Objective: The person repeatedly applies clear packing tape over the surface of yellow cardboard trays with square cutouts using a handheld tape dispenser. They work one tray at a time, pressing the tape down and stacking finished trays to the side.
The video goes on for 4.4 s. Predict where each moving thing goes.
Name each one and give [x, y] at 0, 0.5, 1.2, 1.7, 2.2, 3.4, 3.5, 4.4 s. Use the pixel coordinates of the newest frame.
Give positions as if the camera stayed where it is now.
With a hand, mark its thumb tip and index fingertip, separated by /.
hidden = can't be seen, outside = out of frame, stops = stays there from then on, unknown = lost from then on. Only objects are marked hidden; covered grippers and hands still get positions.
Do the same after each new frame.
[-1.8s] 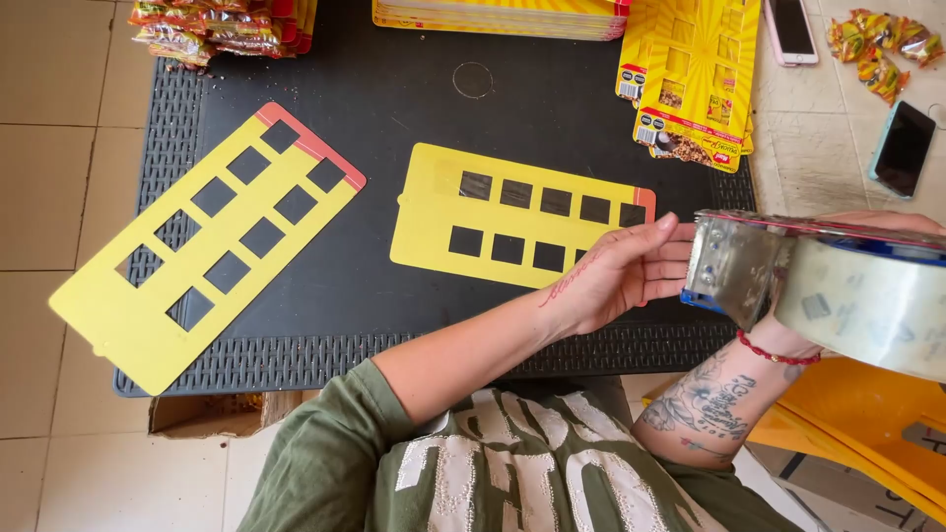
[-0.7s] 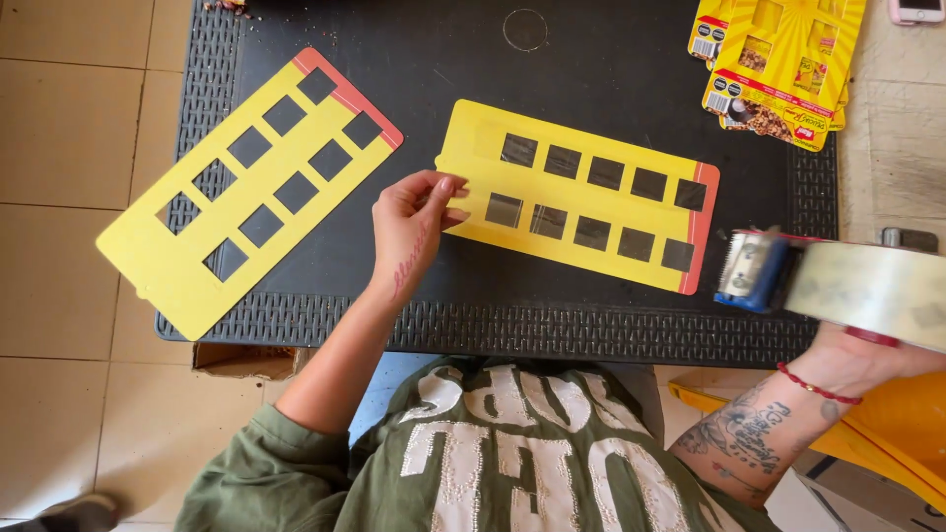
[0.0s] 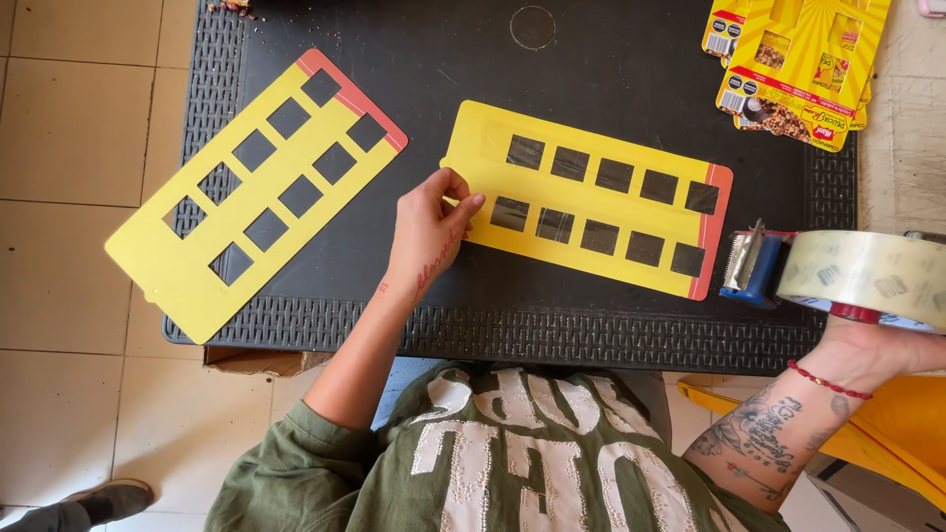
handheld packing tape dispenser: [854, 276] [843, 270] [830, 260] [807, 259] [793, 255] [864, 348] stops
yellow cardboard tray with cutouts: [588, 199] [589, 199] [587, 198] [589, 197] [577, 196] [578, 200] [572, 199] outside
left hand: [480, 193]/[467, 208] [477, 193]/[460, 202] [478, 196]/[462, 202] [489, 196]/[477, 172] [658, 341]/[670, 253] [519, 200]/[491, 78] [496, 196]/[463, 96] [783, 184]/[828, 105]
right hand: outside outside/[945, 250] outside/[929, 307] [927, 289]/[907, 302] [937, 282]/[912, 294] unknown

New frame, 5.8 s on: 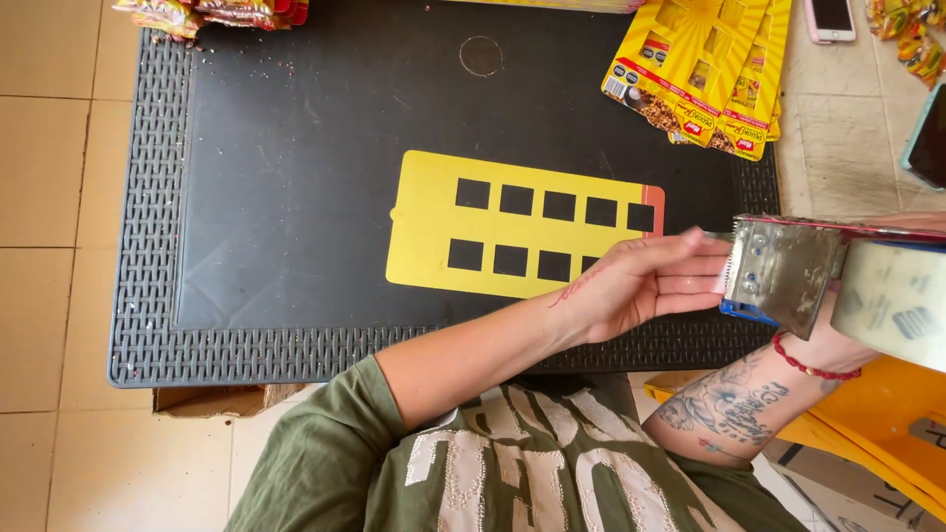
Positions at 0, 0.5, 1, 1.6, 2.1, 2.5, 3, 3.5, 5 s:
handheld packing tape dispenser: hidden hidden [795, 229] [765, 212] [744, 204] [738, 209] [738, 208] [738, 210] [729, 208]
left hand: [703, 234]/[728, 249] [498, 187]/[505, 191] [426, 171]/[432, 174] [440, 184]/[436, 189] [445, 181]/[441, 187] [445, 181]/[440, 186] [444, 181]/[435, 191] [442, 186]/[422, 183] [483, 246]/[437, 193]

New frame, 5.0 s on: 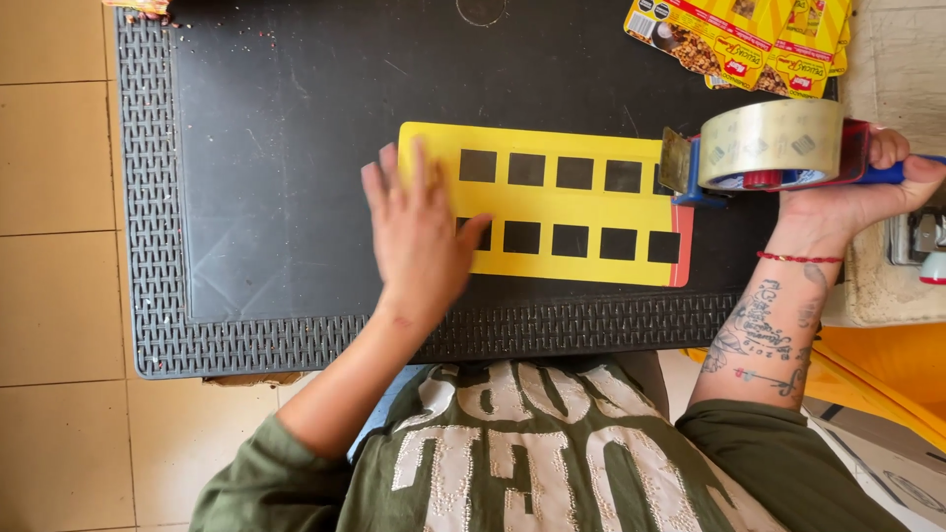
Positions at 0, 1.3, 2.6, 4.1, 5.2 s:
handheld packing tape dispenser: [778, 152] [743, 174] [902, 282] [832, 218] [808, 225]
left hand: [490, 214]/[437, 158] [665, 259]/[649, 152] [711, 227]/[744, 231] [431, 205]/[424, 231] [440, 207]/[415, 226]
right hand: [914, 154]/[895, 173] [913, 95]/[887, 109] outside outside/[922, 262] [945, 253]/[912, 255]

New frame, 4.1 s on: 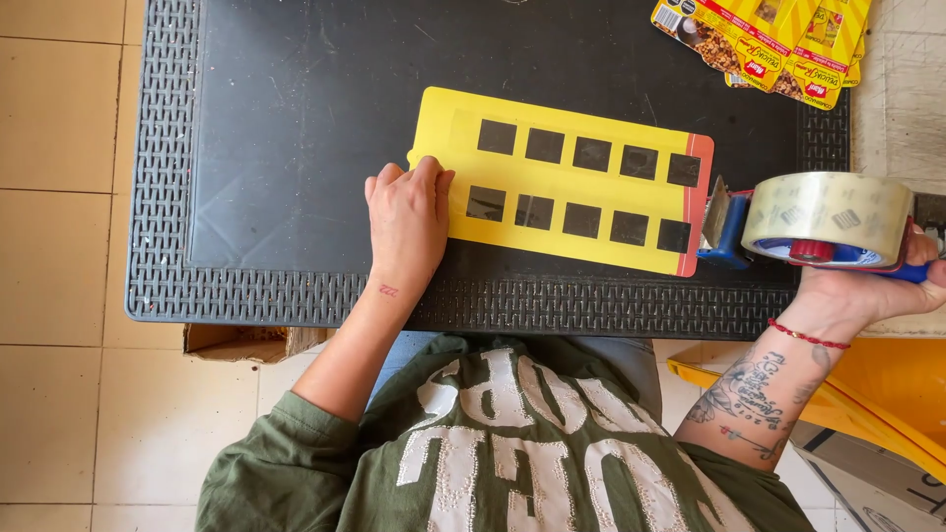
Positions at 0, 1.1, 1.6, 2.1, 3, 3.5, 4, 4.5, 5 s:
handheld packing tape dispenser: [828, 225] [805, 232] [805, 233] [781, 239] [854, 316] [850, 281] [921, 261] [869, 238] [845, 229]
yellow cardboard tray with cutouts: [562, 182] [564, 180] [563, 184] [561, 183] [551, 190] [553, 190] outside outside outside
left hand: [442, 171]/[432, 197] [449, 175]/[423, 192] [678, 316]/[687, 233] [506, 255]/[473, 166] [467, 188]/[409, 104] [475, 174]/[451, 97] outside outside outside
right hand: [942, 258]/[913, 271] [934, 263]/[903, 264] [928, 262]/[911, 274] [933, 247]/[920, 256] outside outside outside outside outside

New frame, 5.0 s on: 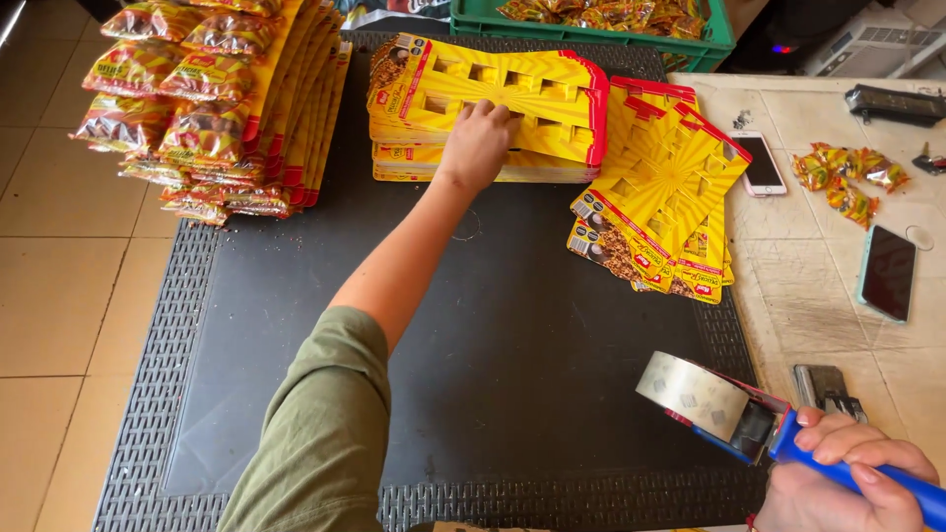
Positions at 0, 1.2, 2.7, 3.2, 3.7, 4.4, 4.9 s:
handheld packing tape dispenser: [732, 414] [754, 421] hidden hidden [791, 297] [730, 318] [775, 361]
bunch of yellow cardboard trays: [488, 98] [403, 218] [305, 276] [295, 284] stops
yellow cardboard tray with cutouts: hidden hidden [316, 262] [327, 257] [530, 352] [524, 372] [524, 372]
left hand: [499, 140]/[519, 122] [411, 244]/[336, 196] [411, 325]/[419, 295] [415, 309]/[438, 290] [653, 458]/[654, 403] [587, 329]/[595, 342] [513, 316]/[524, 326]
right hand: [867, 472]/[850, 472] [897, 474]/[867, 478] unknown

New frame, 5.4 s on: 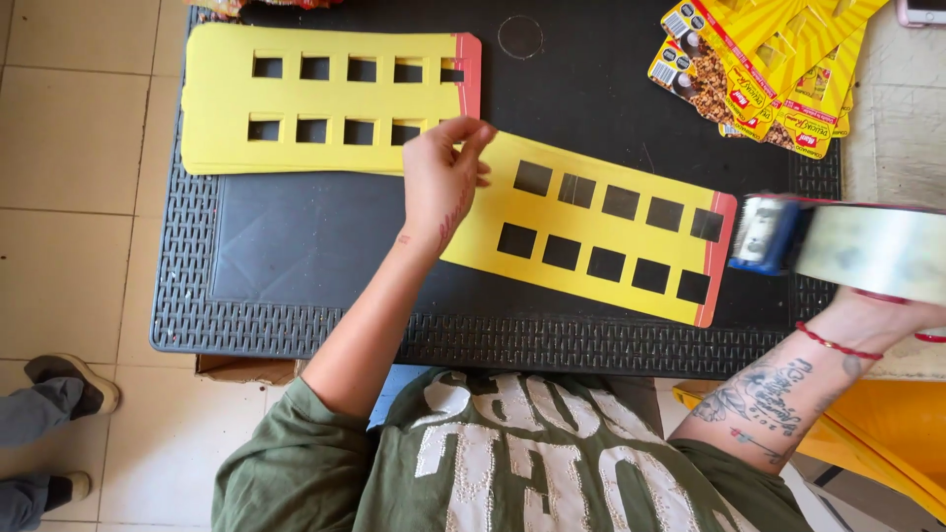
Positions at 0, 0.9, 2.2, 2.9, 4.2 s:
handheld packing tape dispenser: [857, 248] [822, 218] [816, 220] [809, 219] [846, 220]
yellow cardboard tray with cutouts: [588, 228] [588, 230] [587, 228] [584, 224] [602, 213]
left hand: [487, 129]/[496, 137] [498, 159]/[500, 170] [497, 162]/[484, 143] [595, 227]/[630, 211] [715, 281]/[723, 205]
right hand: outside [923, 241]/[907, 255] [931, 238]/[915, 253] [929, 241]/[915, 252] outside

